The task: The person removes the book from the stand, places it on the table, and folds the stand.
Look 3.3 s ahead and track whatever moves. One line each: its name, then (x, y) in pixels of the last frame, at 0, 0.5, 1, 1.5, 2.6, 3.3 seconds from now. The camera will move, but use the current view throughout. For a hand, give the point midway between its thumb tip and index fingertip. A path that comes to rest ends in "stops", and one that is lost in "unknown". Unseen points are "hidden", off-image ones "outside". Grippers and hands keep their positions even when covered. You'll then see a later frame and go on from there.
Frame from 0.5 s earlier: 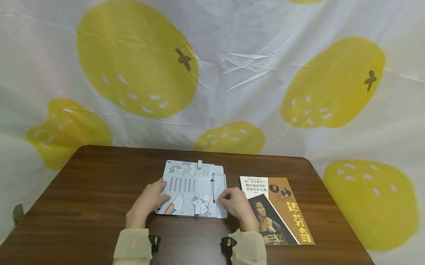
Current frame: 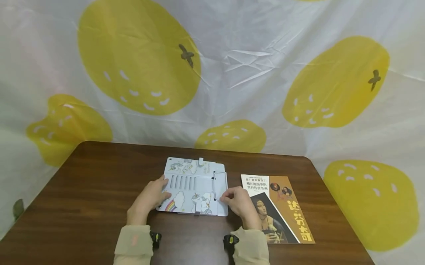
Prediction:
right hand: (224, 196) (224, 195) (212, 171) (199, 163) (197, 164) (198, 193)

